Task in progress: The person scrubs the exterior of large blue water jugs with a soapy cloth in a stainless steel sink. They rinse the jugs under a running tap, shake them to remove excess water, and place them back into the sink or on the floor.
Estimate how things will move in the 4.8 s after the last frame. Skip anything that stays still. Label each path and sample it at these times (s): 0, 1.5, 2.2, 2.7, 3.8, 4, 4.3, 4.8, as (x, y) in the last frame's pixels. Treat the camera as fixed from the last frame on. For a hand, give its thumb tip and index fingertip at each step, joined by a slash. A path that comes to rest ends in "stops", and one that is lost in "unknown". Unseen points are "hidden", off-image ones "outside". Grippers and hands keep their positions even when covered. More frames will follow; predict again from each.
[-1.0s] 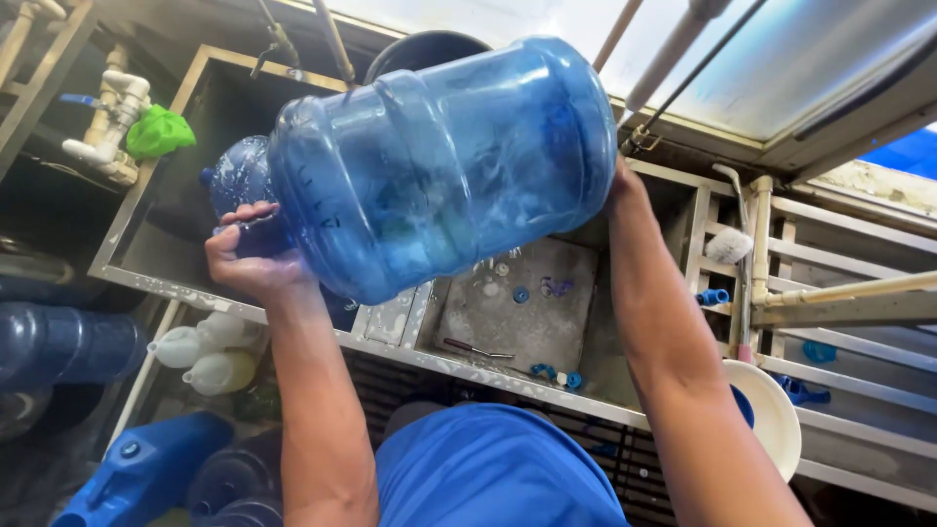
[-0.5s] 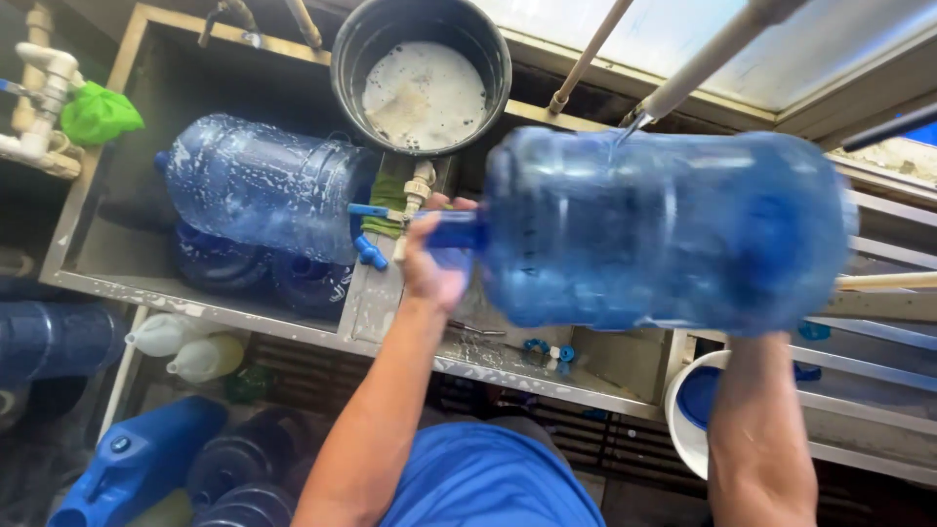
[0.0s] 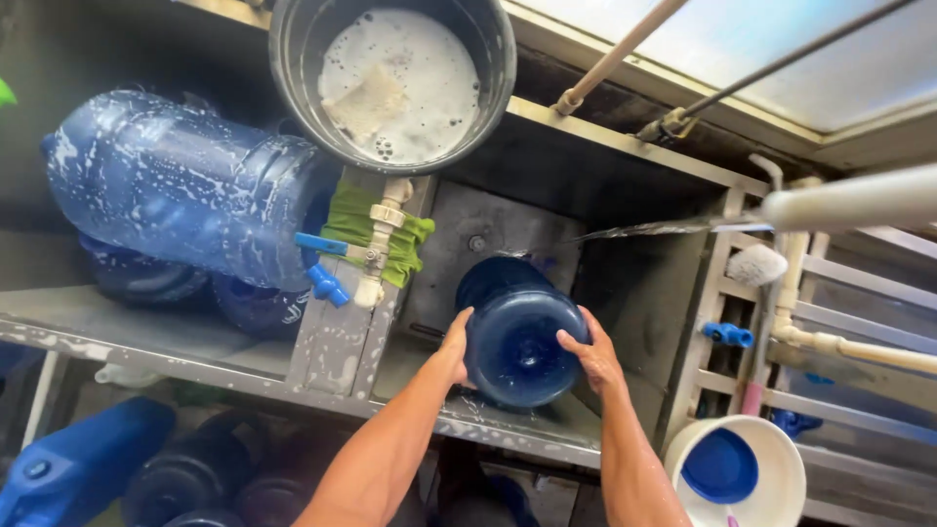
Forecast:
large clear blue water jug: (517, 331) (480, 228) (477, 185) (492, 181) (476, 215) (489, 230) (493, 206) (474, 230)
left hand: (474, 307)/(477, 332) (394, 219)/(372, 198) (370, 214)/(348, 194) (359, 213)/(337, 192) (367, 213)/(352, 194) (370, 211)/(353, 193) (364, 211)/(345, 191) (375, 212)/(351, 186)
right hand: (555, 328)/(577, 304) (489, 240)/(492, 210) (479, 169)/(481, 135) (499, 155)/(534, 144) (491, 225)/(499, 200) (445, 259)/(456, 225) (450, 222)/(479, 197) (489, 177)/(499, 149)

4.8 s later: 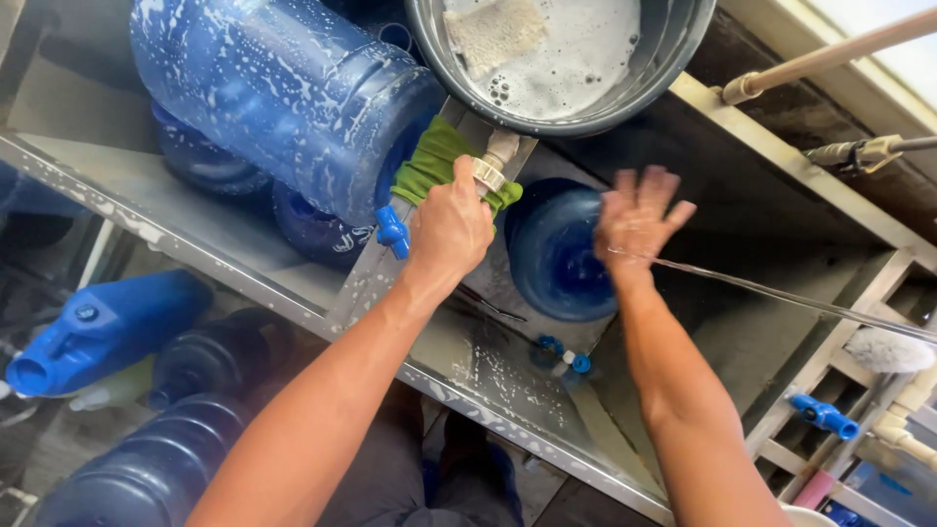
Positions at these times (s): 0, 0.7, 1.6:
large clear blue water jug: (568, 249) (576, 253) (583, 465)
blue valve lever: hidden (395, 201) (386, 273)
left hand: (482, 205)/(465, 169) (377, 205)/(389, 190) (565, 444)/(547, 350)
right hand: (605, 197)/(628, 170) (555, 201)/(574, 173) (620, 512)/(659, 475)

